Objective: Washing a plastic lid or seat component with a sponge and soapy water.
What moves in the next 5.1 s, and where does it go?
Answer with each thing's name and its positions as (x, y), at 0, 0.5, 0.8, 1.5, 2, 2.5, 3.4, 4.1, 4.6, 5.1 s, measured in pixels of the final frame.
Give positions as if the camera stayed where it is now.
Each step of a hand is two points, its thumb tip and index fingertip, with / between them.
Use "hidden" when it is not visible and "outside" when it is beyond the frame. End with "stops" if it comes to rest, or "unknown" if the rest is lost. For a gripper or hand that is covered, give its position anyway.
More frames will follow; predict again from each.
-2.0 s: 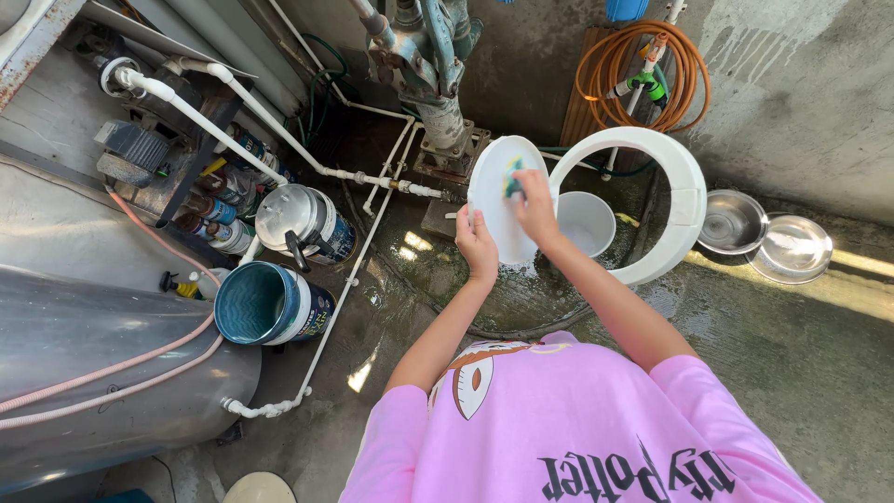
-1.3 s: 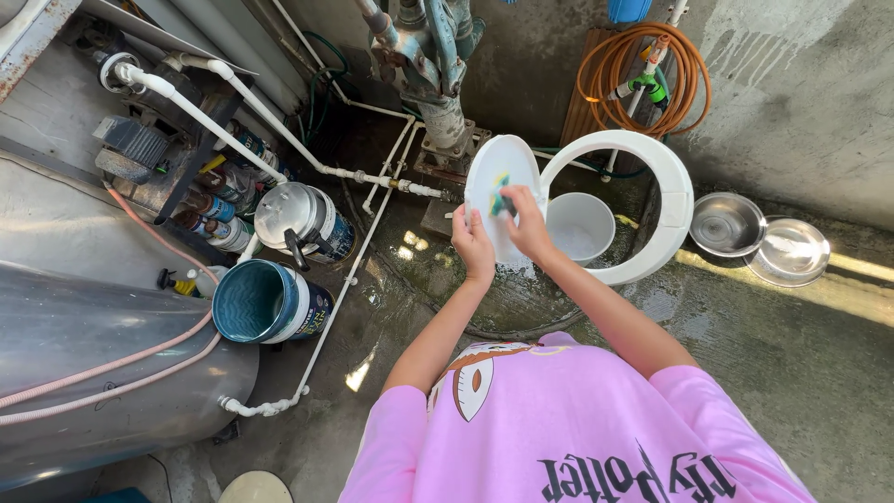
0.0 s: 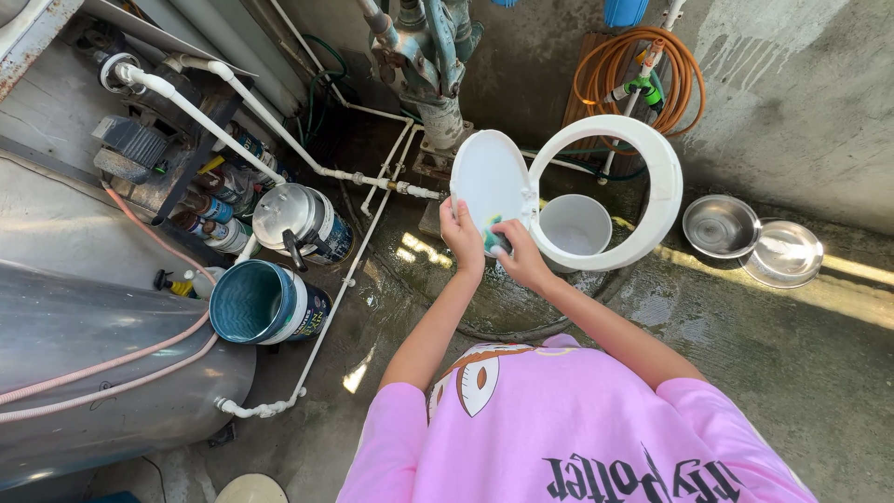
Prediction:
white plastic ring with hinged lid: (553, 193) (559, 191) (549, 194) (550, 193) (536, 193) (531, 198) (530, 209) (507, 203) (506, 195) (514, 196)
yellow and green sponge: (494, 238) (511, 231) (521, 227) (545, 217) (623, 188) (615, 194) (599, 196) (585, 208) (546, 214) (510, 218)
left hand: (460, 202)/(461, 194) (496, 185)/(476, 178) (512, 181)/(493, 155) (469, 191)/(460, 164) (458, 186)/(453, 158) (458, 177)/(457, 153) (463, 177)/(455, 162) (460, 194)/(469, 208) (456, 196)/(466, 206) (461, 202)/(477, 212)
right hand: (496, 248)/(496, 227) (524, 241)/(524, 221) (528, 230)/(530, 221) (533, 223)/(545, 211) (610, 192)/(624, 180) (601, 196)/(626, 188) (590, 207)/(609, 203) (574, 216)/(588, 205) (540, 214)/(551, 199) (511, 219)/(515, 205)

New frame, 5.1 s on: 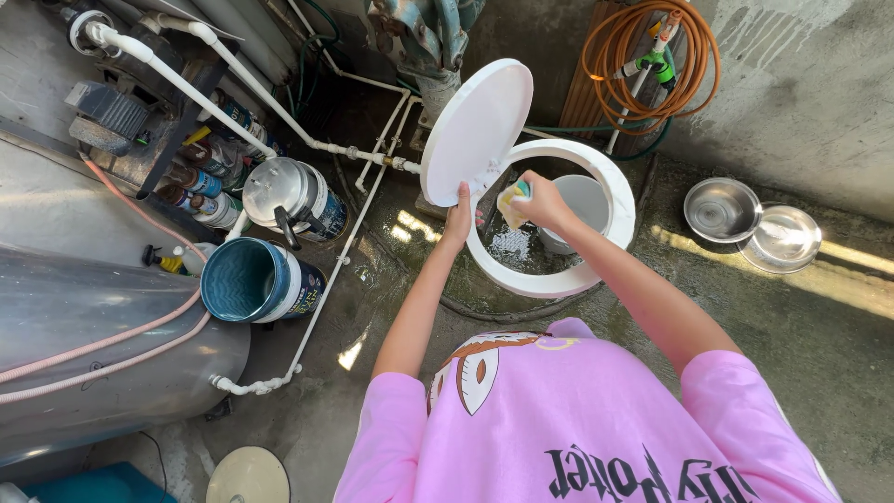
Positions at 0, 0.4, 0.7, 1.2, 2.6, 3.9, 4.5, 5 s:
white plastic ring with hinged lid: (517, 179) (530, 177) (527, 173) (533, 169) (526, 165) (535, 168) (518, 164) (514, 162)
yellow and green sponge: (513, 203) (496, 206) (495, 209) (503, 195) (493, 215) (498, 174) (500, 235) (509, 242)
left hand: (462, 183)/(478, 193) (469, 184)/(489, 193) (466, 185)/(488, 191) (469, 183)/(491, 187) (464, 180)/(475, 173) (467, 180)/(479, 174) (453, 179)/(462, 173) (445, 175)/(454, 169)
right hand: (514, 204)/(519, 189) (501, 208)/(493, 190) (498, 218)/(484, 201) (500, 200)/(495, 185) (492, 217)/(487, 209) (489, 181)/(486, 176) (498, 240)/(498, 227) (514, 249)/(499, 229)

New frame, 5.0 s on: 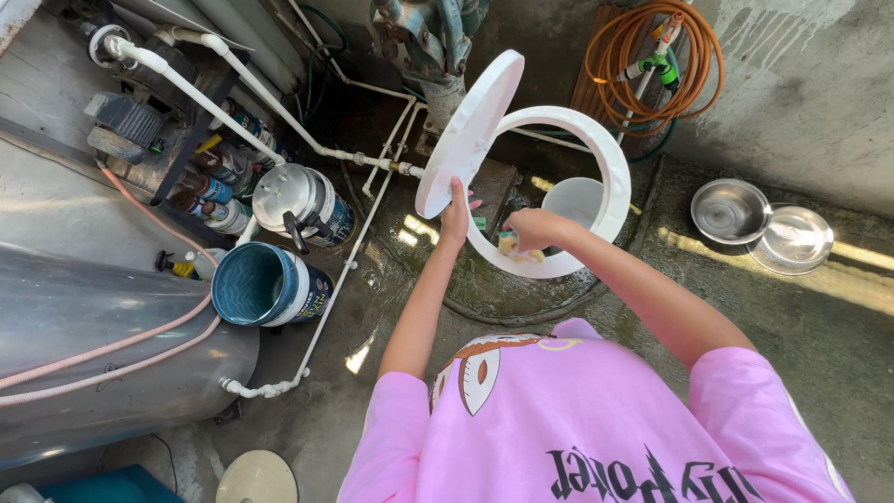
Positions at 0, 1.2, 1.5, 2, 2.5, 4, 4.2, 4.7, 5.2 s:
white plastic ring with hinged lid: (520, 168) (522, 161) (509, 160) (518, 167) (510, 166) (517, 170) (526, 175) (547, 194) (539, 187)
yellow and green sponge: (515, 247) (497, 230) (510, 247) (518, 252) hidden (568, 140) (574, 145) (540, 164) (584, 156)
left hand: (451, 181)/(460, 176) (455, 180)/(476, 186) (444, 178)/(464, 186) (450, 177)/(451, 156) (448, 180)/(441, 155) (454, 190)/(468, 196) (460, 193)/(471, 196) (481, 199)/(484, 185) (470, 200)/(477, 199)
right hand: (521, 254)/(506, 235) (499, 252)/(489, 219) (521, 257)/(500, 244) (533, 260)/(511, 246) (558, 245)/(551, 241) (572, 160)/(571, 141) (580, 171)/(578, 151) (547, 178)/(537, 157) (584, 178)/(585, 167)

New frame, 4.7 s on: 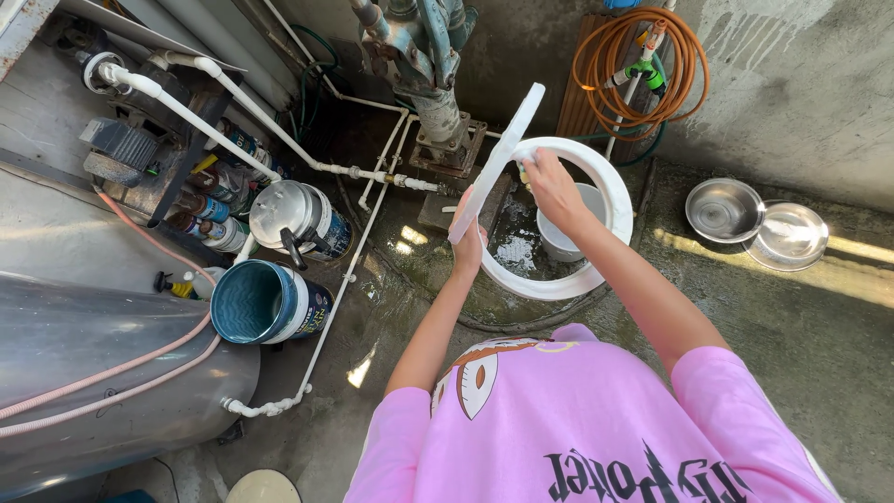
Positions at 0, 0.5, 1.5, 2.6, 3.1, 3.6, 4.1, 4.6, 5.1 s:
yellow and green sponge: (527, 166) (570, 156) (540, 159) (523, 164) (542, 160) (560, 156) (545, 161) (530, 167) (516, 173)
right hand: (535, 180)/(523, 160) (572, 178)/(572, 167) (551, 176)/(543, 154) (531, 181)/(529, 166) (576, 195)/(579, 189) (563, 176)/(562, 163) (564, 178)/(566, 169) (580, 191)/(582, 186) (523, 189)/(508, 169)

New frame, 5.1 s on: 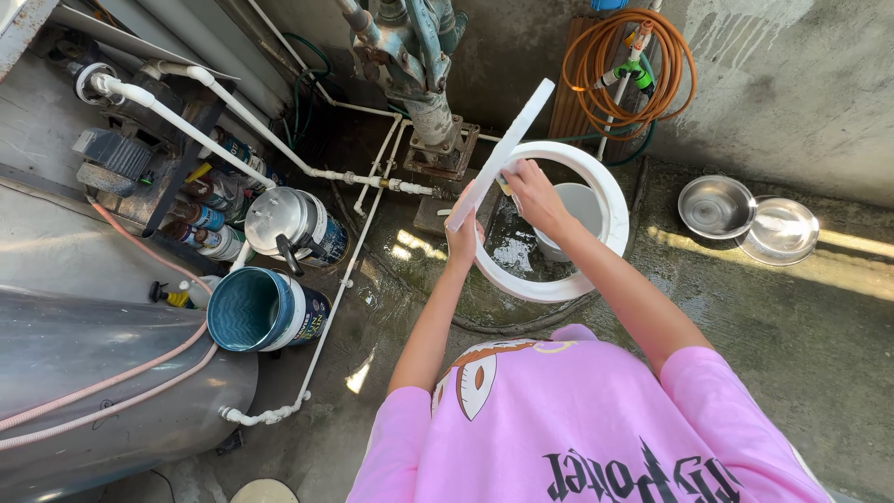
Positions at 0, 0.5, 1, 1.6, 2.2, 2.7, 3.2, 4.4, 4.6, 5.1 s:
white plastic ring with hinged lid: (534, 196) (519, 191) (525, 190) (527, 190) (525, 189) (525, 191) (525, 191) (522, 188) stops
yellow and green sponge: (510, 176) (534, 168) (557, 160) (517, 181) hidden hidden hidden (528, 170) (525, 163) (537, 216)
left hand: (473, 203)/(474, 184) (454, 199)/(462, 198) (462, 198)/(471, 198) (468, 196)/(470, 182) (466, 192)/(472, 189) (464, 192)/(469, 190) (465, 191)/(472, 190) (461, 188)/(467, 186) (465, 188)/(471, 187) (460, 183)/(465, 182)
right hand: (517, 192)/(503, 172) (564, 188)/(565, 183) (561, 180)/(559, 166) (531, 200)/(522, 186) (551, 175)/(545, 159) (544, 179)/(535, 167) (565, 187)/(565, 176) (546, 189)/(529, 173) (542, 184)/(531, 170) (572, 193)/(574, 191)

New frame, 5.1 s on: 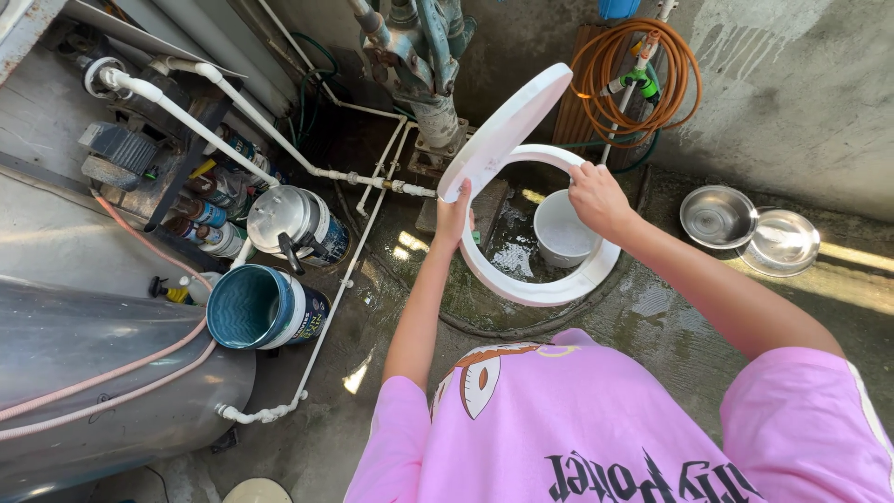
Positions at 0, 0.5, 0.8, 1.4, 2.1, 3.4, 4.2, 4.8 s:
white plastic ring with hinged lid: (525, 187) (518, 193) (515, 185) (501, 169) (510, 182) (499, 187) (512, 186) (515, 198)
yellow and green sponge: (544, 216) (554, 263) (508, 261) (476, 203) (476, 212) (468, 231) (480, 215) (476, 233)
left hand: (468, 181)/(472, 180) (458, 184)/(463, 166) (455, 185)/(460, 166) (441, 184)/(467, 193) (447, 190)/(463, 185) (445, 192)/(467, 207) (452, 191)/(468, 185) (455, 196)/(473, 203)
right hand: (580, 195)/(582, 192) (563, 261)/(559, 262) (515, 265)/(501, 259) (485, 211)/(475, 192) (488, 218)/(469, 210) (484, 248)/(472, 241) (485, 221)/(473, 206) (493, 258)/(475, 249)

